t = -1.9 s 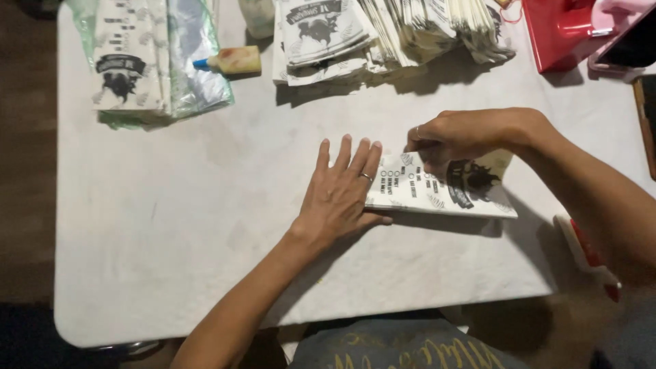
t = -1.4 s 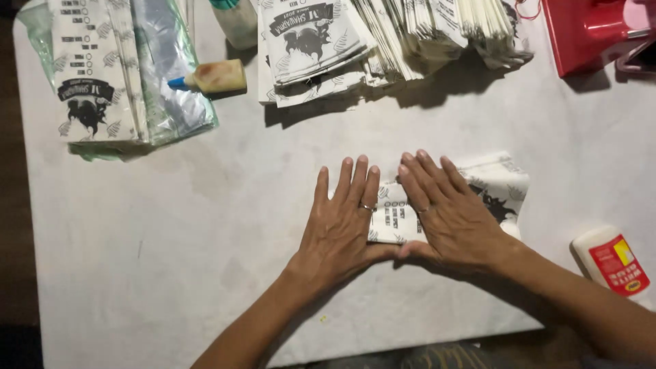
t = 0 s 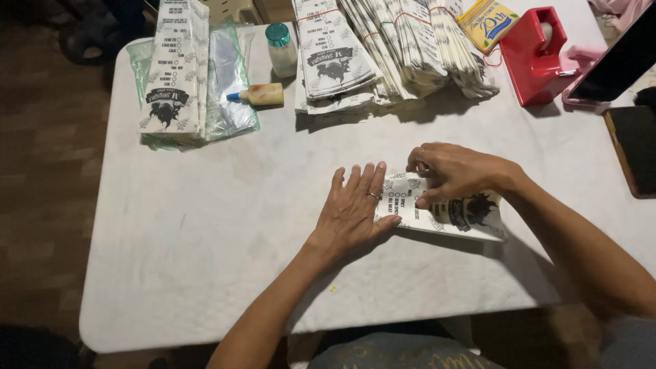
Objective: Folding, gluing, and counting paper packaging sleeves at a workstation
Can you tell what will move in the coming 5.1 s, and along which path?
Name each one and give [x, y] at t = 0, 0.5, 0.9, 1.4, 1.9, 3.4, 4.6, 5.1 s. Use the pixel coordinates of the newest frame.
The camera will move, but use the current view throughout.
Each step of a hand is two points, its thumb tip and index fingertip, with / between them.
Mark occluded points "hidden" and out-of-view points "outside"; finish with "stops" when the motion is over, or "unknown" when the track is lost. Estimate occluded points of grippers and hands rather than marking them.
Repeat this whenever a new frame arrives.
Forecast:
stack of printed paper sleeves: [422, 205] [416, 168] [422, 122] [416, 107] [413, 120] [428, 191] [425, 183] [425, 183]
clear plastic bag of paper sleeves: [176, 67] [176, 67] [176, 67] [176, 67] [176, 67] [165, 88] [292, 254] [309, 297]
left hand: [400, 218]/[382, 165] [400, 195]/[329, 148] [415, 175]/[376, 127] [406, 155]/[369, 128] [387, 164]/[376, 139] [186, 77]/[136, 13] [322, 285]/[334, 266] [358, 299]/[357, 292]
right hand: [414, 206]/[411, 170] [436, 183]/[443, 156] [412, 169]/[410, 151] [409, 155]/[414, 145] [419, 157]/[417, 137] [434, 181]/[434, 177] [413, 266]/[406, 233] [377, 336]/[388, 291]

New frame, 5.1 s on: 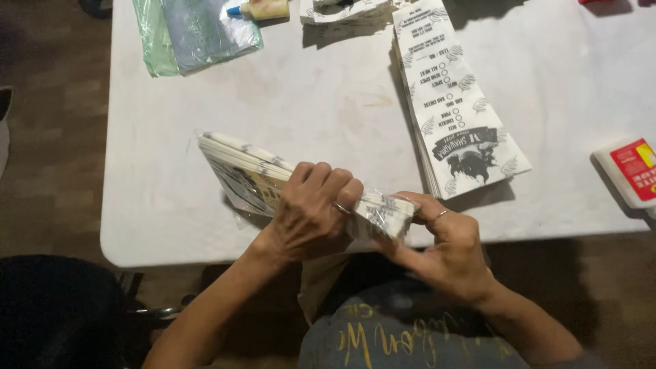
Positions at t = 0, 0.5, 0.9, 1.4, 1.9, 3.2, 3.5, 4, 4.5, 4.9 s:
clear plastic bag of paper sleeves: [302, 195] [305, 213] [316, 205] [299, 218] [300, 222] [302, 212] [296, 223] [299, 225] [298, 224] [294, 217]
left hand: [355, 196]/[355, 191] [393, 243]/[360, 194] [259, 239]/[270, 184] [257, 244]/[223, 190] [251, 223]/[227, 200] [206, 197]/[202, 202] [183, 184]/[181, 189] [237, 209]/[227, 195] [233, 206]/[229, 207] [231, 196]/[224, 201]
right hand: [379, 244]/[392, 197] [391, 241]/[399, 205] [389, 217]/[399, 188] [363, 240]/[381, 176] [410, 208]/[422, 198] [387, 190]/[408, 183] [374, 189]/[401, 175] [395, 208]/[413, 207] [355, 242]/[409, 165] [369, 215]/[374, 211]

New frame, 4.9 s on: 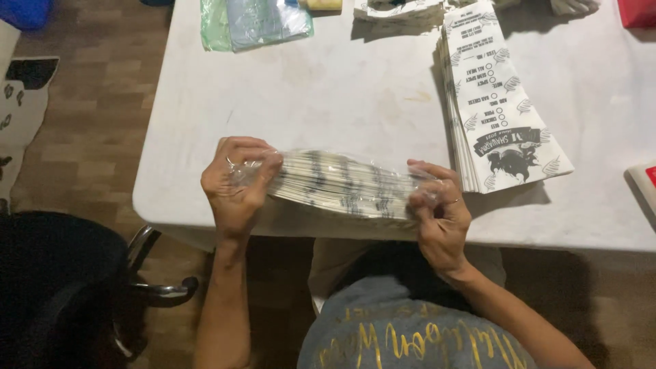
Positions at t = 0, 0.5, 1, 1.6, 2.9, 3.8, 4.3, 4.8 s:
stack of printed paper sleeves: [492, 100] [492, 100] [492, 100] [492, 100] [463, 64] [463, 81] [475, 85] [491, 55]
clear plastic bag of paper sleeves: [336, 187] [329, 173] [337, 171] [311, 171] [307, 162] stops
left hand: [283, 154]/[275, 158] [279, 159]/[236, 125] [270, 147]/[249, 143] [269, 122]/[252, 132] [387, 98]/[398, 14] [388, 90]/[388, 78] [393, 91]/[389, 71] [409, 38]/[431, 30]
right hand: [408, 195]/[411, 194] [433, 159]/[436, 166] [436, 156]/[435, 162] [453, 116]/[471, 90] [460, 80]/[444, 53] [503, 88]/[498, 68] [523, 102]/[540, 83] [514, 93]/[486, 47]

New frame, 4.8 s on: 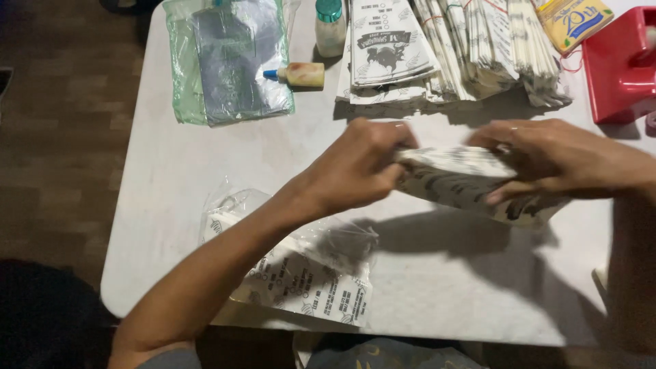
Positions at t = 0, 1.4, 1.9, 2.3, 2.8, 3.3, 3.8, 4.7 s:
stack of printed paper sleeves: [472, 179] [467, 106] [492, 118] [542, 150] [520, 140] [487, 96] [482, 101] [444, 153]
left hand: [391, 165]/[413, 158] [453, 114]/[416, 87] [473, 129]/[446, 95] [496, 110]/[485, 74] [496, 70]/[489, 50] [473, 137]/[431, 77] [459, 124]/[430, 94] [358, 75]/[343, 68]
right hand: [493, 206]/[466, 149] [423, 113]/[447, 6] [501, 87]/[520, 34] [502, 108]/[521, 65] [515, 90]/[535, 40] [476, 107]/[453, 111] [490, 128]/[474, 93] [503, 196]/[505, 151]

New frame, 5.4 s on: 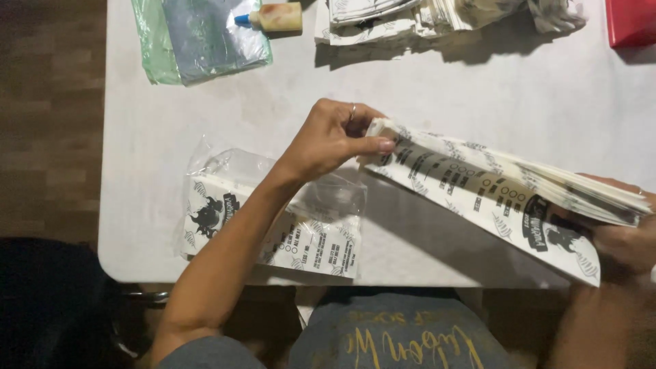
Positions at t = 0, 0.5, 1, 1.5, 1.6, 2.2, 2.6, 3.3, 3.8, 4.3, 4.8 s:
stack of printed paper sleeves: [492, 190] [482, 207] [476, 216] [439, 212] [443, 209] [432, 209] [409, 202] [375, 190] [366, 195] [341, 196] [325, 193]
clear plastic bag of paper sleeves: [275, 218] [275, 218] [273, 215] [271, 219] [270, 219] [269, 216] [273, 217] [254, 226] [254, 232] [256, 237] [264, 234]
left hand: [393, 154]/[390, 132] [367, 205]/[369, 163] [328, 206]/[340, 192] [317, 203]/[339, 175] [317, 206]/[342, 170] [326, 202]/[338, 208] [353, 191]/[359, 202] [361, 151]/[363, 154] [357, 157]/[367, 154] [365, 151]/[371, 145] [378, 142]/[383, 153]

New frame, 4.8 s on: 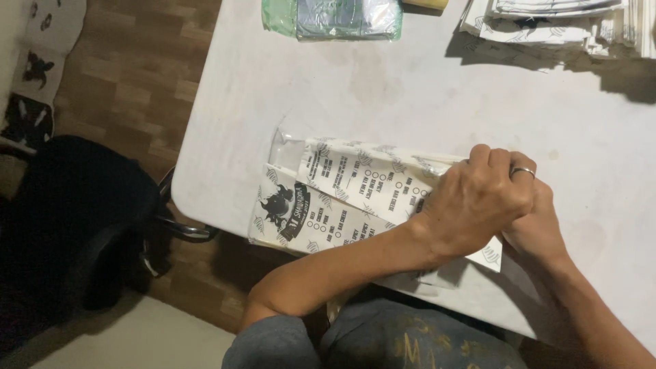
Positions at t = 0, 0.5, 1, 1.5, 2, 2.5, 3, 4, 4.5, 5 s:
stack of printed paper sleeves: [405, 190] [378, 170] [378, 152] [377, 144] [372, 139] [479, 30] [512, 87] [591, 103] [588, 99] [566, 107]
clear plastic bag of paper sleeves: [343, 217] [342, 208] [343, 195] [344, 187] [344, 190] [460, 122] [566, 142] [643, 157] outside [596, 152]
left hand: [505, 158]/[503, 171] [499, 149]/[498, 154] [330, 118]/[313, 97] [329, 130]/[306, 111] [376, 165]/[359, 115] [449, 79]/[424, 19] [473, 110]/[460, 65] [582, 158]/[583, 32] [587, 181]/[593, 66] outside/[626, 83]
right hand: [490, 200]/[496, 196] [448, 171]/[467, 158] [431, 140]/[459, 126] [440, 121]/[462, 108] [432, 120]/[455, 94] [569, 130]/[583, 58] [610, 171]/outside outside unknown

